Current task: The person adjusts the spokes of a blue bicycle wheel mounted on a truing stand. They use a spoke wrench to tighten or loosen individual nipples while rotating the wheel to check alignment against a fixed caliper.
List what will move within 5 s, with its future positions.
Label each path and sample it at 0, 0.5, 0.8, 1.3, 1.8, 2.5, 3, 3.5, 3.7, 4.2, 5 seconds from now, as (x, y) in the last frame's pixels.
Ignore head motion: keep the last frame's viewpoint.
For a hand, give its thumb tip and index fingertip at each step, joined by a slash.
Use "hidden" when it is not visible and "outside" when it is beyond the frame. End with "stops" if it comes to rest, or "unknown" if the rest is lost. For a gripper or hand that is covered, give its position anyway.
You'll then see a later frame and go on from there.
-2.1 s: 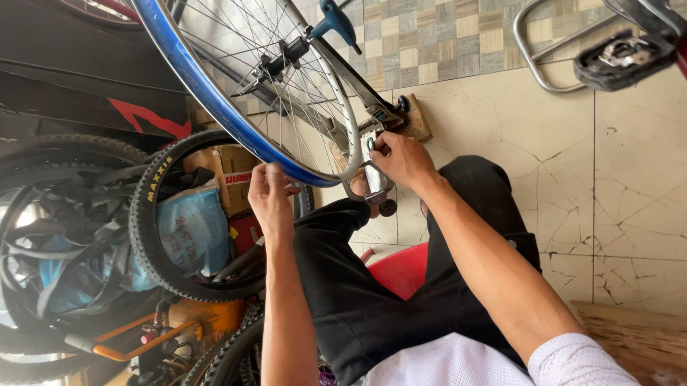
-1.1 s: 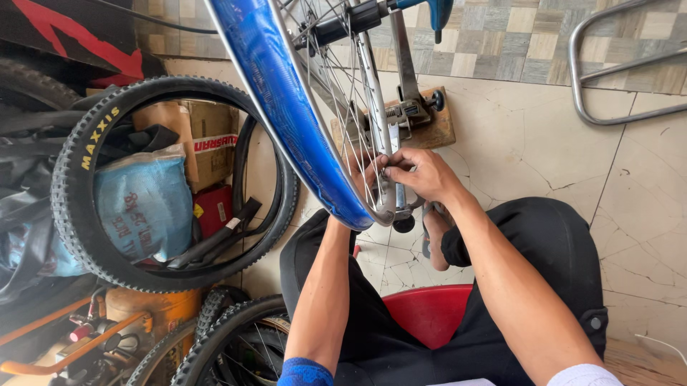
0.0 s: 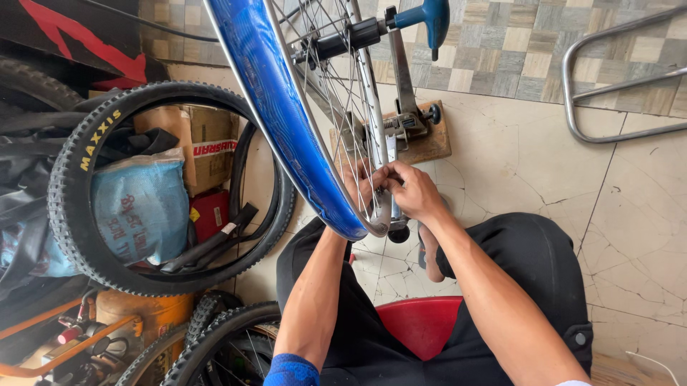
small green spoke wrench: (386, 180) (387, 157) (386, 164) (379, 177) (384, 179) (394, 153) (386, 164) (381, 173) stops
left hand: (386, 168)/(376, 180) (355, 155)/(351, 150) (368, 163)/(365, 161) (373, 169)/(369, 169) (382, 170)/(373, 179) (348, 152)/(365, 163) (378, 158)/(376, 156) (382, 172)/(378, 172) (384, 170)/(378, 174) (387, 167)/(382, 175) (370, 169)/(367, 178)
right hand: (384, 180)/(382, 173) (388, 166)/(388, 162) (386, 171)/(392, 167) (378, 186)/(383, 178) (382, 183)/(380, 176) (397, 160)/(400, 158) (385, 174)/(391, 171) (382, 184)/(385, 176) (381, 185)/(383, 177) (383, 182)/(378, 178) (384, 181)/(389, 180)

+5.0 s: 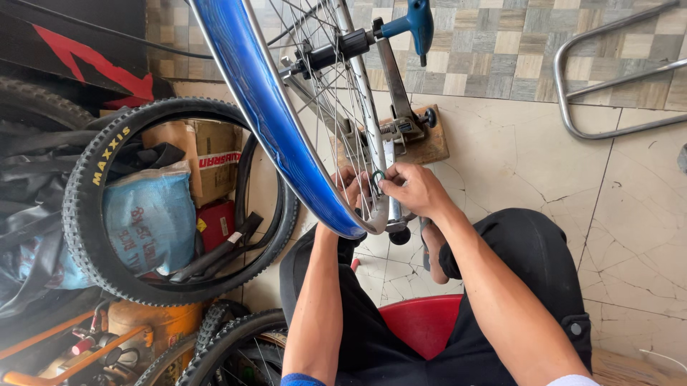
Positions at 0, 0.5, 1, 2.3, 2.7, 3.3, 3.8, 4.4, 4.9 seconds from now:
blue-rimmed bicycle wheel: (295, 94) (297, 96) (295, 94) (295, 94) (296, 95) (294, 93) (294, 89) (305, 77) (341, 111)
small green spoke wrench: (379, 177) (376, 179) (380, 183) (381, 171) (382, 178) (383, 180) (402, 137) (429, 154) (429, 160)
left hand: (366, 172)/(364, 181) (367, 172)/(363, 180) (375, 177)/(364, 188) (374, 166)/(372, 163) (380, 172)/(372, 176) (380, 170)/(373, 180) (370, 190)/(364, 167) (308, 155)/(317, 145) (342, 151)/(305, 148)
right hand: (380, 184)/(385, 183) (378, 187)/(380, 181) (378, 189)/(376, 185) (383, 177)/(386, 175) (380, 184)/(381, 178) (382, 181)/(376, 176) (405, 146)/(408, 142) (434, 167)/(438, 159) (433, 170)/(436, 165)

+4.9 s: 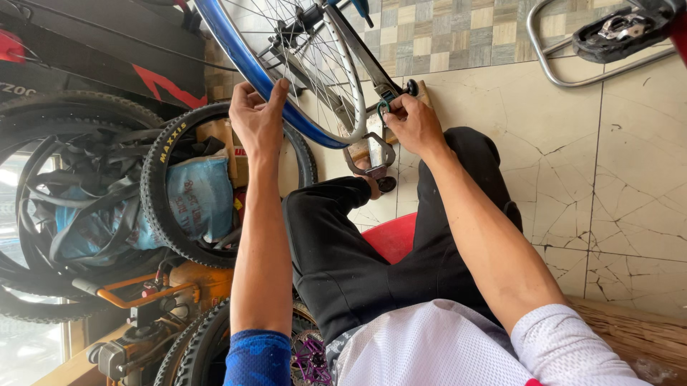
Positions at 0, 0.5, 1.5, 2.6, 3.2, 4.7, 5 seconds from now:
blue-rimmed bicycle wheel: (283, 56) (282, 54) (281, 51) (281, 53) (277, 57) (293, 95) (284, 93)
small green spoke wrench: (383, 108) (383, 110) (383, 111) (382, 111) (382, 113) (364, 135) (364, 135)
left hand: (285, 79)/(270, 87) (306, 112)/(291, 119) (265, 59)/(238, 61) (293, 101)/(273, 102) (276, 86)/(256, 87) (362, 131)/(355, 142) (359, 130)/(354, 142)
right hand: (386, 115)/(391, 113) (384, 117)/(389, 115) (384, 119)/(389, 115) (384, 119)/(390, 117) (383, 121)/(389, 120) (363, 139)/(364, 136) (361, 139)/(360, 133)

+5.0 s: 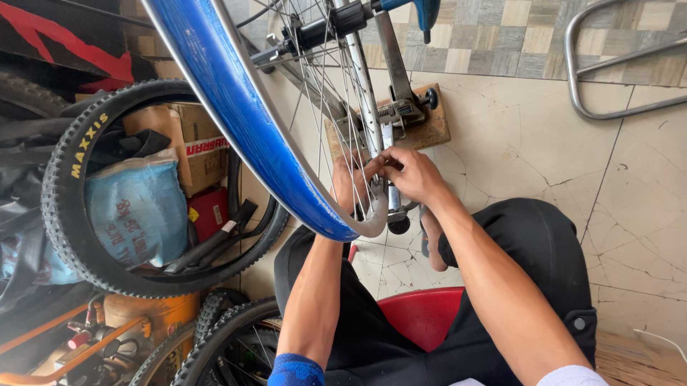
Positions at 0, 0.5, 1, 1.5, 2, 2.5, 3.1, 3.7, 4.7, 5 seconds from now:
blue-rimmed bicycle wheel: (274, 92) (283, 91) (285, 91) (291, 91) (289, 88) (289, 85) (270, 86) (274, 83) (265, 75) (260, 69)
small green spoke wrench: (384, 164) (385, 147) (380, 168) (378, 174) (381, 173) (377, 155) (394, 134) (400, 130) stops
left hand: (380, 158)/(370, 169) (346, 151)/(358, 157) (360, 157)/(358, 162) (375, 171)/(372, 167) (379, 167)/(374, 166) (367, 174)/(361, 165) (376, 146)/(361, 130) (370, 180)/(360, 164) (363, 171)/(355, 162) (364, 162)/(355, 150)
right hand: (381, 170)/(378, 159) (385, 154)/(388, 151) (379, 180)/(385, 174) (377, 185)/(382, 178) (379, 180)/(379, 177) (381, 162)/(383, 158) (394, 143)/(400, 140) (397, 141)/(403, 140) (403, 142)/(409, 140) (405, 143)/(411, 140)

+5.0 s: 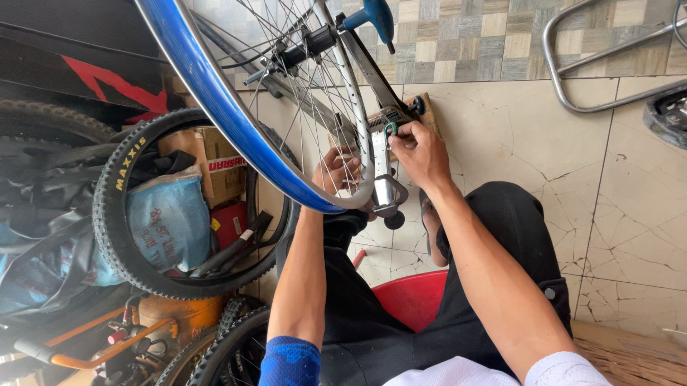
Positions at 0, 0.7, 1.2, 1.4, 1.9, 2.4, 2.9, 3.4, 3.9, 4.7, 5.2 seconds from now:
blue-rimmed bicycle wheel: (264, 86) (284, 92) (294, 87) (291, 86) (288, 81) (292, 83) (282, 68) (283, 69) (285, 73) (288, 73) (284, 68)
small green spoke wrench: (391, 130) (399, 143) (404, 144) stops
left hand: (359, 160)/(352, 151) (174, 85)/(203, 81) (240, 66)/(194, 54) (250, 88)/(207, 78) (325, 168)/(296, 164) (302, 141)/(262, 142) (340, 174)/(314, 176) (327, 162)/(304, 166) (322, 159)/(291, 164) (314, 157)/(285, 158) (330, 164)/(303, 167)
right hand: (391, 139)/(397, 137) (399, 152)/(406, 146) (405, 154)/(410, 150) stops

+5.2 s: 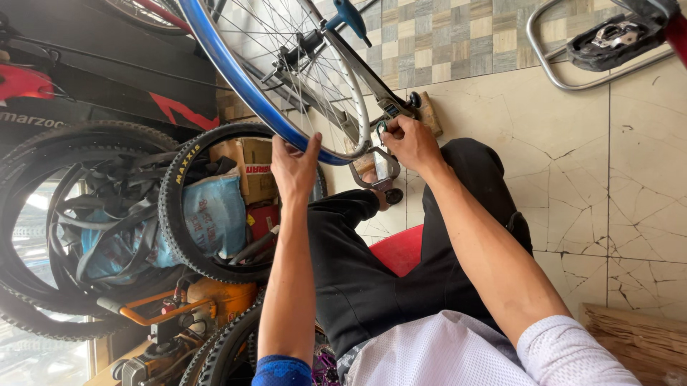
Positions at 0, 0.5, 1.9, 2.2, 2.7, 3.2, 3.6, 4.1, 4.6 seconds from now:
left hand: (318, 136)/(300, 142) (266, 91)/(250, 97) (296, 112)/(273, 119) (300, 117)/(280, 124) (289, 113)/(276, 123) (337, 151)/(325, 155) (344, 154)/(331, 158) stops

